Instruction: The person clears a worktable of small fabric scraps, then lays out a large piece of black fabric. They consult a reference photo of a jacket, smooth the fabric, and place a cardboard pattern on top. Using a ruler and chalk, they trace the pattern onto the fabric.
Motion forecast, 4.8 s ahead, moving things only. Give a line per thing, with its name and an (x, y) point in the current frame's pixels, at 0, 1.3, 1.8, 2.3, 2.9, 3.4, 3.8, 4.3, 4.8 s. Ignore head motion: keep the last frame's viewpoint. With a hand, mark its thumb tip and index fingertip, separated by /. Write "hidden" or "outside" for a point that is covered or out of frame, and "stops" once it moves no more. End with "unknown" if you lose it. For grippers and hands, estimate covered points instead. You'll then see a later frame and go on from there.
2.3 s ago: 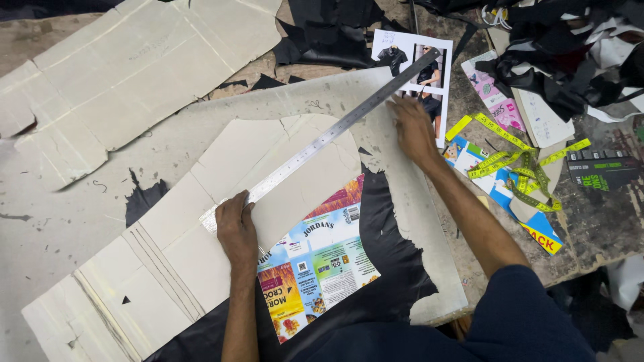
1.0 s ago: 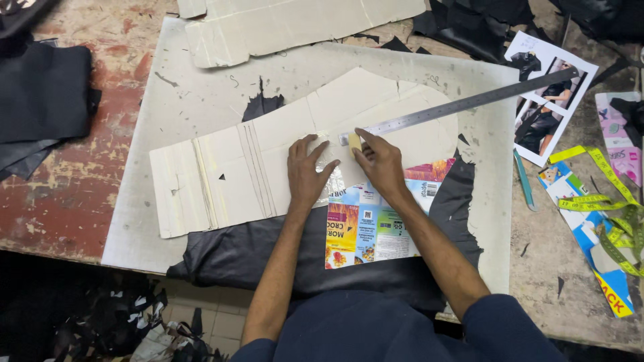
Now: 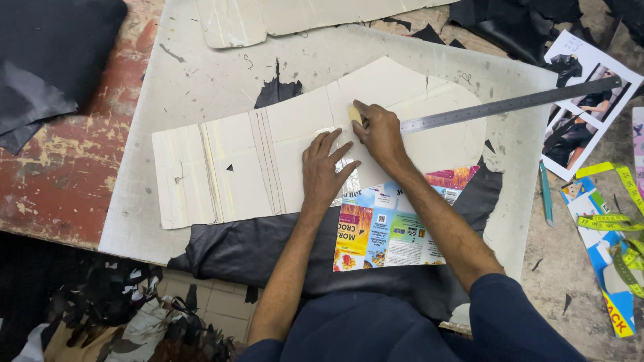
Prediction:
yellow tailor's chalk: (355, 115) (360, 146) (413, 230) (438, 222) (437, 221) (439, 220) (374, 209) (376, 212) (495, 263)
colourful Jordans cereal-box pattern piece: (392, 226) (392, 226) (392, 226) (394, 218) (393, 217) (396, 217) (407, 211) (409, 210) (399, 216)
left hand: (358, 165)/(350, 145) (352, 155)/(347, 137) (347, 169)/(345, 146) (349, 239)/(341, 214) (350, 239)/(344, 216) (354, 241)/(350, 217) (358, 240)/(354, 209) (360, 248)/(355, 207) (366, 242)/(352, 211)
right hand: (354, 124)/(357, 101) (360, 151)/(358, 129) (409, 234)/(420, 211) (437, 222)/(449, 203) (437, 220)/(445, 199) (441, 219)/(447, 198) (372, 212)/(377, 191) (380, 213)/(385, 198) (490, 264)/(496, 257)

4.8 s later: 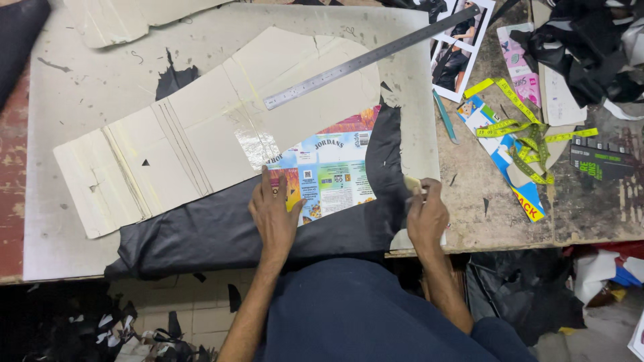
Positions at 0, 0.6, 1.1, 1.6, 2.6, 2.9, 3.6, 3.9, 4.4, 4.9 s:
yellow tailor's chalk: (412, 185) (367, 173) (362, 172) (282, 147) (407, 138) (452, 147) (455, 152) stops
left hand: (304, 203)/(282, 178) (300, 196)/(276, 180) (300, 191)/(277, 178) (291, 184)/(277, 173) (277, 192)/(261, 179) (269, 192)/(255, 180) (293, 196)/(258, 182) (287, 199)/(257, 184) (283, 201)/(254, 184) (289, 200)/(256, 181)
right hand: (413, 189)/(416, 183) (371, 173)/(372, 168) (364, 169)/(367, 164) (281, 150)/(276, 130) (405, 142)/(410, 128) (451, 148)/(461, 135) (394, 177)/(392, 164) (363, 189)/(357, 171) (366, 182)/(357, 165) (367, 178)/(358, 159)

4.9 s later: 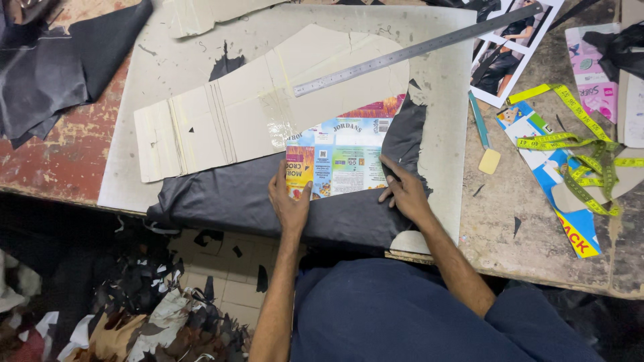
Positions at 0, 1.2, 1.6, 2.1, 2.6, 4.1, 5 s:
colourful Jordans cereal-box pattern piece: (340, 154) (346, 147) stops
left hand: (310, 186)/(282, 163) (310, 179)/(291, 155) (310, 178)/(293, 155) (311, 176)/(293, 154) (312, 176)/(294, 155) (304, 175)/(291, 157) (302, 175)/(291, 159)
right hand: (389, 177)/(382, 157) (397, 170)/(391, 149) stops

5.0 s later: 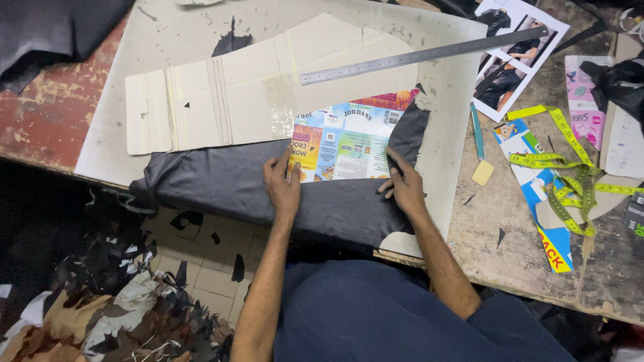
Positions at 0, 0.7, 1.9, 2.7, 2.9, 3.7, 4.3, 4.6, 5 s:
colourful Jordans cereal-box pattern piece: (348, 140) (350, 141) (349, 140) (504, 94) (519, 68) stops
cream cardboard sleeve pattern with triangular hole: (270, 92) (270, 92) (270, 92) (270, 92) (268, 82) (204, 139) (246, 146) stops
left hand: (297, 167)/(288, 149) (296, 166)/(288, 149) (296, 166)/(288, 149) (268, 148)/(266, 142) (266, 125)/(266, 125) (192, 184)/(199, 184) (234, 190)/(236, 186) (212, 176)/(204, 168) (211, 173)/(199, 164)
right hand: (392, 170)/(388, 149) (393, 169)/(388, 149) (392, 169)/(387, 149) (501, 126)/(487, 125) (431, 145)/(424, 139) (342, 191)/(360, 175) (372, 189)/(392, 172) (368, 179)/(389, 162) (365, 176)/(379, 153)

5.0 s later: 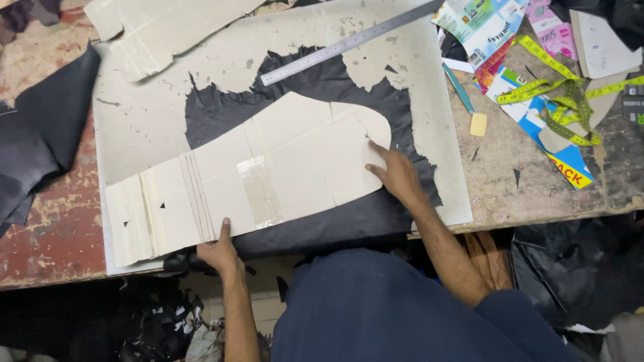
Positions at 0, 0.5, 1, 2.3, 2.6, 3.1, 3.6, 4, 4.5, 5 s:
yellow tailor's chalk: (478, 125) (478, 125) (478, 125) (478, 125) (478, 125) (481, 125) (399, 174) (394, 188) (397, 164) (379, 113)
left hand: (227, 221)/(213, 217) (227, 221)/(212, 216) (229, 224)/(217, 221) (349, 166)/(339, 136) (361, 176)/(358, 146) (371, 181)/(377, 152) (381, 190)/(376, 153) (384, 194)/(375, 152) stops
right hand: (368, 168)/(373, 141) (373, 171)/(370, 142) (376, 172)/(375, 144) (351, 181)/(347, 168) (387, 179)/(388, 163) (476, 138)/(499, 121) (399, 186)/(411, 167) (388, 197)/(401, 183) (392, 175)/(408, 158) (382, 126)/(388, 116)

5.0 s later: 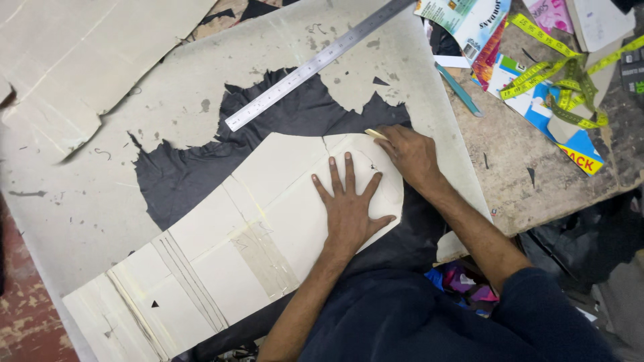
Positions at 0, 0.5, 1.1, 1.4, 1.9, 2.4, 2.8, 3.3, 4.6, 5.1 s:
yellow tailor's chalk: (375, 134) (315, 134) (265, 134) (252, 152) (234, 170) (312, 167) (236, 171) (233, 167) (313, 290) (348, 278)
left hand: (395, 221)/(380, 173) (395, 220)/(383, 172) (398, 218)/(386, 171) (399, 219)/(388, 170) (398, 217)/(384, 170) (319, 194)/(314, 170) (246, 198)/(237, 182) (248, 196)/(239, 179) stops
right hand: (376, 142)/(382, 130) (323, 140)/(325, 129) (281, 128)/(274, 122) (268, 142)/(263, 139) (257, 156)/(245, 154) (321, 167)/(310, 142) (246, 172)/(235, 149) (236, 165)/(230, 148) (318, 278)/(315, 261) (354, 268)/(354, 248)

